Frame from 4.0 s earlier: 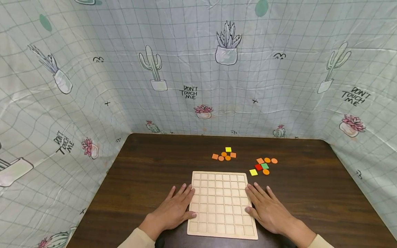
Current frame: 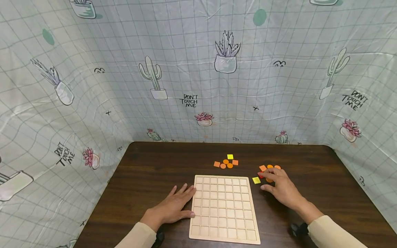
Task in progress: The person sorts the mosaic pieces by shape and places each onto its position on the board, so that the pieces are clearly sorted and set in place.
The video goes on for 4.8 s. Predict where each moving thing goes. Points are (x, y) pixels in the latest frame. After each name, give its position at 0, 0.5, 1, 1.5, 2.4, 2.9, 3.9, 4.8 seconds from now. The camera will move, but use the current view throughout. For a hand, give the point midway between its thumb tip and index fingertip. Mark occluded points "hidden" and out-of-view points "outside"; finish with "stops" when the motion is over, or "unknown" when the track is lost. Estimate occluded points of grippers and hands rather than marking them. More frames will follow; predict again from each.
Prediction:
yellow square tile: (256, 180) (256, 180) (256, 180) (256, 180) (251, 173) (243, 173) (231, 178) (220, 182)
right hand: (260, 179) (257, 178) (256, 177) (256, 178) (252, 172) (245, 172) (233, 178) (223, 183)

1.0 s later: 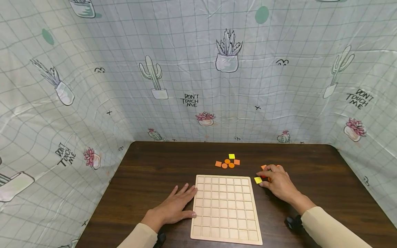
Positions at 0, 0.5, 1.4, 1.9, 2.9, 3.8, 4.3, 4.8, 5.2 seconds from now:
yellow square tile: (258, 180) (258, 180) (253, 173) (244, 173) (232, 178) (222, 182) (212, 187) (207, 189) (204, 192)
right hand: (258, 178) (258, 178) (254, 172) (246, 172) (235, 178) (225, 183) (215, 186) (210, 190) (208, 192)

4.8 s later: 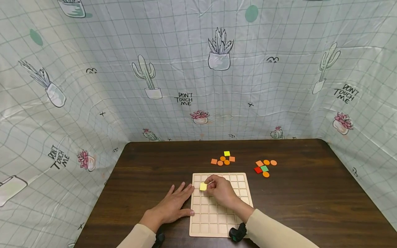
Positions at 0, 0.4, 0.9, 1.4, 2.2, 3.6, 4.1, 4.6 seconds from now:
yellow square tile: (203, 187) (201, 189) (198, 193) stops
right hand: (207, 187) (204, 189) (202, 192) (202, 191) (201, 192) (212, 175) (219, 162) (216, 160)

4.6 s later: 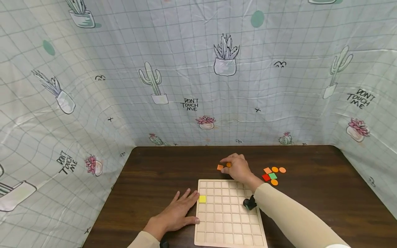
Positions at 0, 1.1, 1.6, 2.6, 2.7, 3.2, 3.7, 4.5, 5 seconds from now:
orange square tile: (220, 167) (220, 167) (219, 169) (215, 169) (214, 169) (210, 171) (210, 175) (215, 187) (212, 192)
right hand: (222, 166) (221, 167) (220, 168) (216, 169) (215, 169) (212, 171) (213, 176) (217, 187) (215, 192)

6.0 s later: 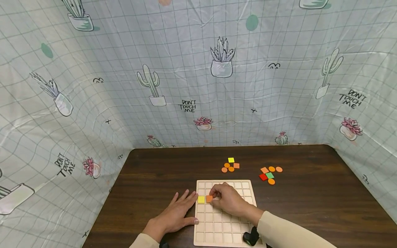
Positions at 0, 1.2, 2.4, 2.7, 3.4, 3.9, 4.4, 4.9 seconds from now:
right hand: (212, 198) (210, 199) (232, 168) (237, 166) stops

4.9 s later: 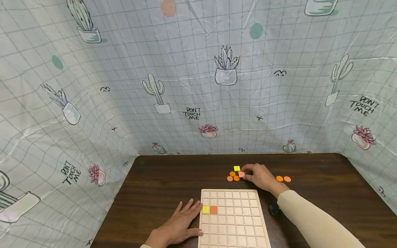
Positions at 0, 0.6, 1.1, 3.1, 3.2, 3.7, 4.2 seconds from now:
orange square tile: (241, 174) (239, 175) (237, 180) (231, 202) (231, 202) (225, 208) (223, 210)
right hand: (242, 173) (240, 174) (238, 178) (233, 200) (233, 201) (227, 206) (226, 209)

